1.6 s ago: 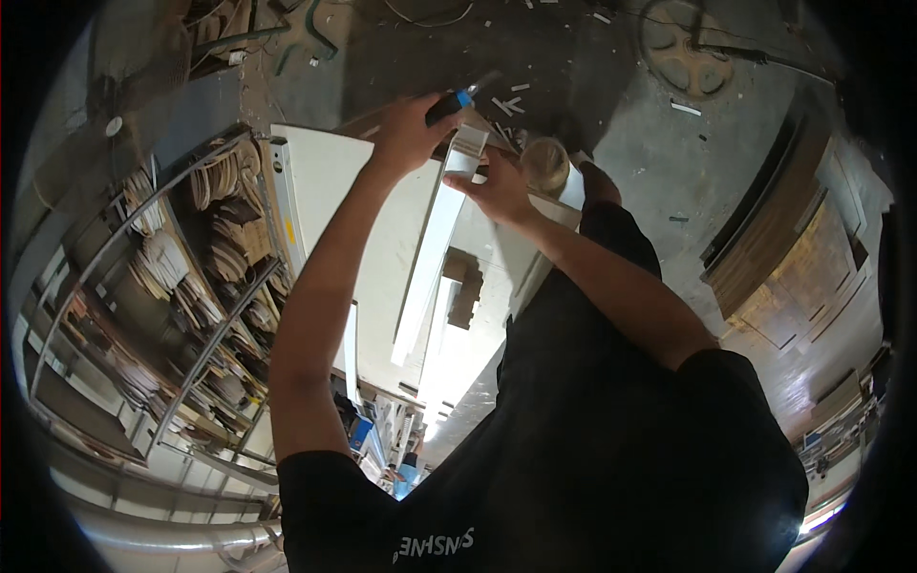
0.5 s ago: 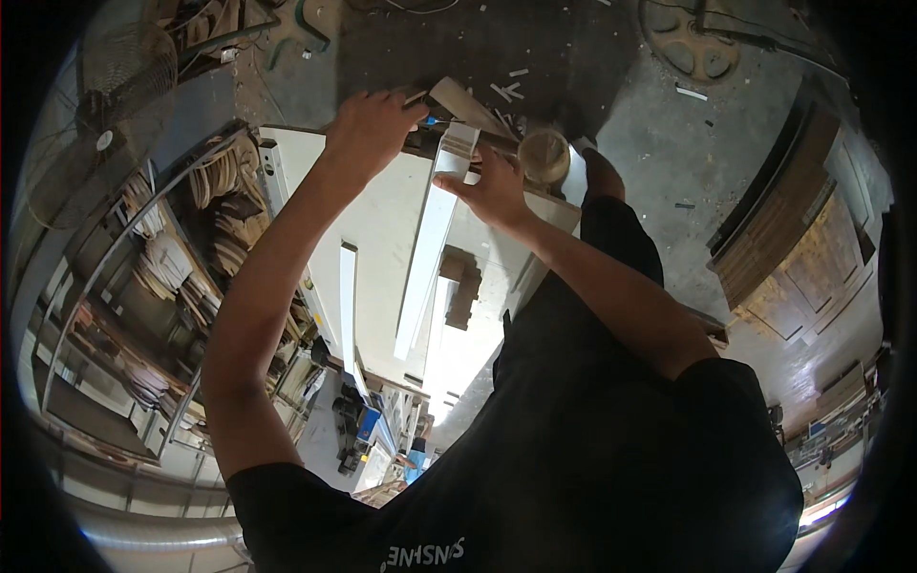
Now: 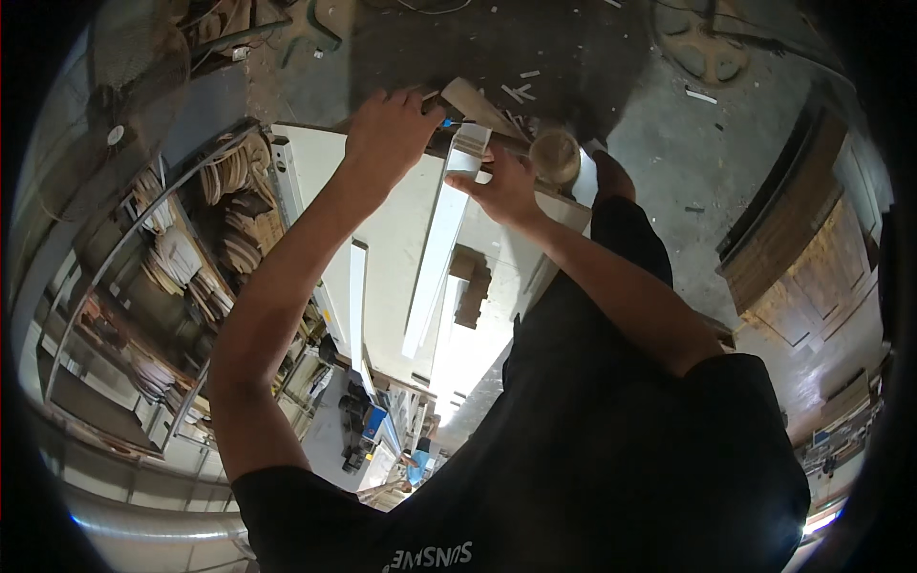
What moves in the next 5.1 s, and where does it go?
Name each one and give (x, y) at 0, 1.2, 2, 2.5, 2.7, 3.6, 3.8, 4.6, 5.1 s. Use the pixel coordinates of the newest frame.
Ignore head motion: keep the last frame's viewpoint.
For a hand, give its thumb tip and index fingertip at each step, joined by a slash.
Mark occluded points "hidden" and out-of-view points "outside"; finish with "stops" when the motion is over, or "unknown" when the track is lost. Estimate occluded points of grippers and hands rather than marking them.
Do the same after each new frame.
blue utility knife: (441, 120) (446, 157) (471, 175) (399, 134) (403, 123) (446, 120) (451, 116) (442, 130) (442, 129)
bundle of white strips: (441, 241) (439, 245) (458, 156) (441, 235) (438, 240) stops
left hand: (418, 123)/(429, 112) (469, 167)/(426, 137) (477, 182)/(432, 146) (428, 139)/(405, 139) (425, 128)/(402, 112) (458, 132)/(456, 118) (463, 126)/(460, 120) (419, 132)/(436, 116) (422, 132)/(430, 122)
right hand: (447, 181)/(473, 151) (485, 171)/(493, 121) (495, 160)/(479, 136) (473, 159)/(475, 142) (469, 159)/(474, 144) (452, 177)/(476, 140) (454, 179)/(478, 141) (455, 181)/(483, 140) (453, 182)/(502, 128)

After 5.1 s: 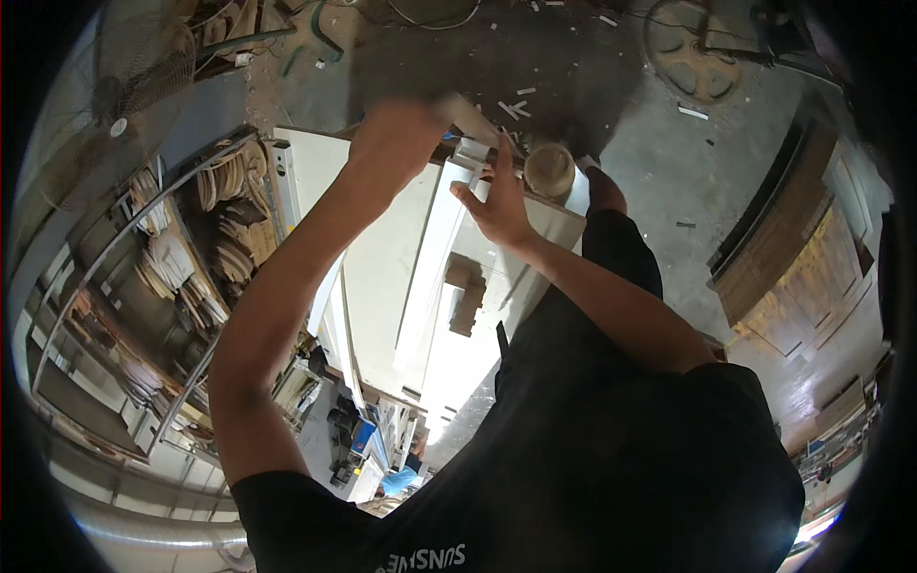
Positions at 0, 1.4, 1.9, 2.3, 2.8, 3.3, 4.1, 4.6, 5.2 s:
blue utility knife: (444, 135) (435, 139) (400, 118) (383, 236) (387, 241) (387, 241) (382, 224) (429, 132) (433, 132)
bundle of white strips: (433, 251) (433, 254) (436, 255) (433, 252) (455, 215) (443, 239) (440, 248) (445, 238) (437, 245)
left hand: (423, 139)/(432, 129) (413, 144)/(425, 131) (398, 136)/(394, 125) (397, 235)/(381, 220) (466, 237)/(440, 213) (425, 244)/(402, 237) (393, 227)/(385, 220) (416, 135)/(427, 117) (405, 131)/(426, 117)
right hand: (451, 189)/(501, 138) (452, 189)/(498, 135) (456, 190)/(496, 134) (464, 186)/(490, 128) (489, 160)/(494, 130) (477, 159)/(499, 119) (483, 146)/(477, 126) (474, 156)/(490, 145) (469, 162)/(486, 155)

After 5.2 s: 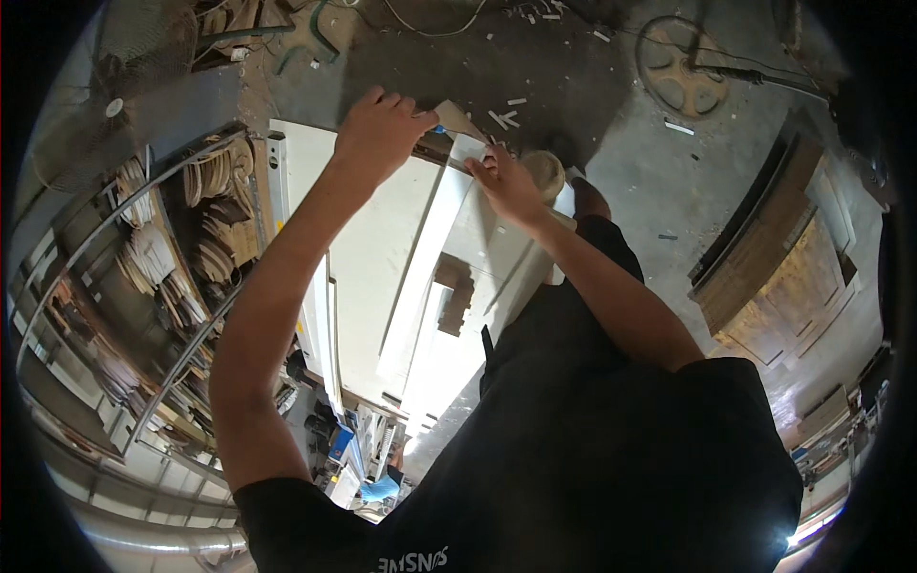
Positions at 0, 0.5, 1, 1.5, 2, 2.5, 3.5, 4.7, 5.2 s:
blue utility knife: (436, 129) (416, 128) (375, 244) (374, 286) stops
bundle of white strips: (430, 244) (426, 249) (442, 239) (440, 253) (436, 247) (425, 283) (428, 348) (426, 341) (432, 348)
left hand: (407, 127)/(428, 116) (404, 134)/(415, 122) (380, 254)/(370, 239) (418, 306)/(389, 288) (404, 312)/(385, 298) (417, 327)/(392, 314) (421, 385)/(409, 370) (402, 398)/(394, 392) (362, 347)/(340, 338)
right hand: (467, 162)/(482, 158) (465, 166)/(480, 158) (474, 164)/(480, 121) (489, 144)/(503, 106) (501, 112)/(503, 106) (486, 116)/(493, 106) (456, 230)/(462, 206) (433, 248)/(445, 224) (575, 233)/(577, 225)

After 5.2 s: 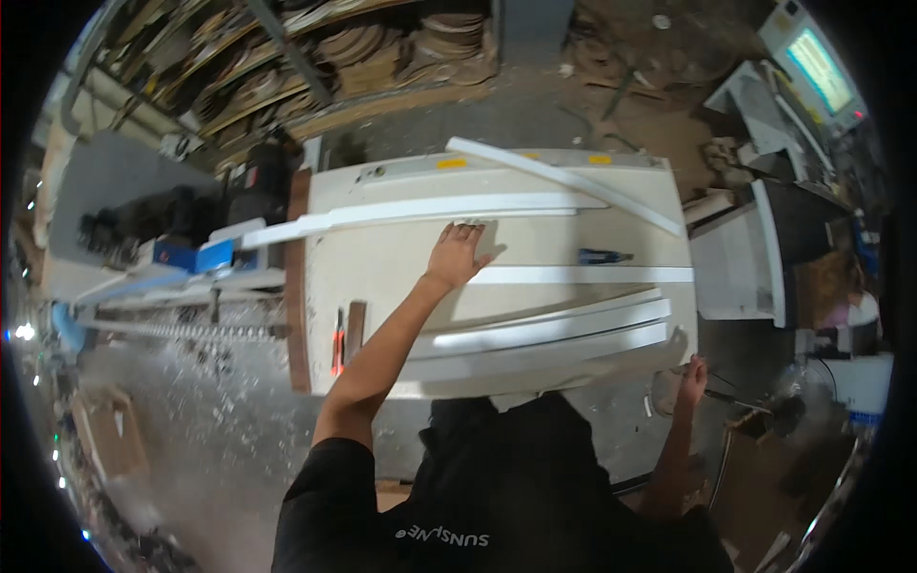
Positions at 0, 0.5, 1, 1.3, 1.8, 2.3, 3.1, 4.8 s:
long white strip: (570, 179) (558, 183) (483, 193) (463, 207) (500, 235) (567, 278) (484, 280) (471, 290)
long white strip: (451, 205) (451, 205) (451, 205) (448, 219) (481, 245) (548, 291) (483, 288) (475, 298)
long white strip: (277, 233) (277, 233) (277, 233) (277, 233) (277, 233) (277, 233) (277, 233) (305, 240)
left hand: (486, 257)/(477, 225) (526, 191)/(534, 171) (452, 206)/(452, 182) (417, 223)/(416, 197) (443, 257)/(438, 231) (525, 292)/(523, 271) (452, 295)/(446, 266) (282, 254)/(279, 231)
right hand: (689, 356)/(683, 357) (626, 472)/(628, 473) (565, 502)/(573, 507) (648, 432)/(649, 434) (570, 256)/(572, 217) (617, 289)/(620, 269) (536, 288)/(524, 269) (521, 290)/(509, 271)

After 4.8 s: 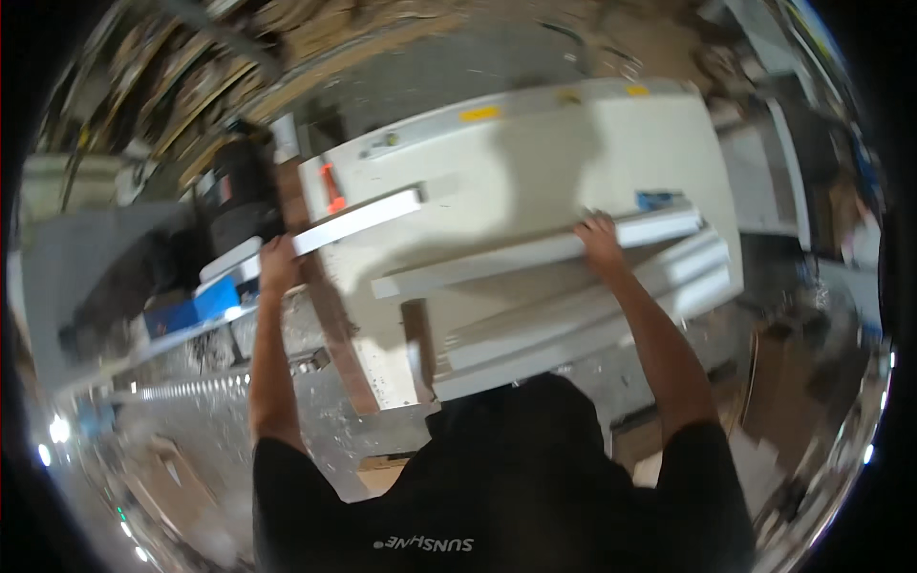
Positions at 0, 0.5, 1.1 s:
long white strip: (537, 254) (575, 256) (577, 241)
long white strip: (537, 258) (573, 261) hidden
long white strip: (332, 229) (533, 218) (583, 254)
left hand: (311, 254)/(301, 229) (515, 240)/(512, 200) (531, 273)/(516, 241)
right hand: (592, 249)/(577, 229) (611, 270)/(627, 227) (643, 252)/(636, 224)

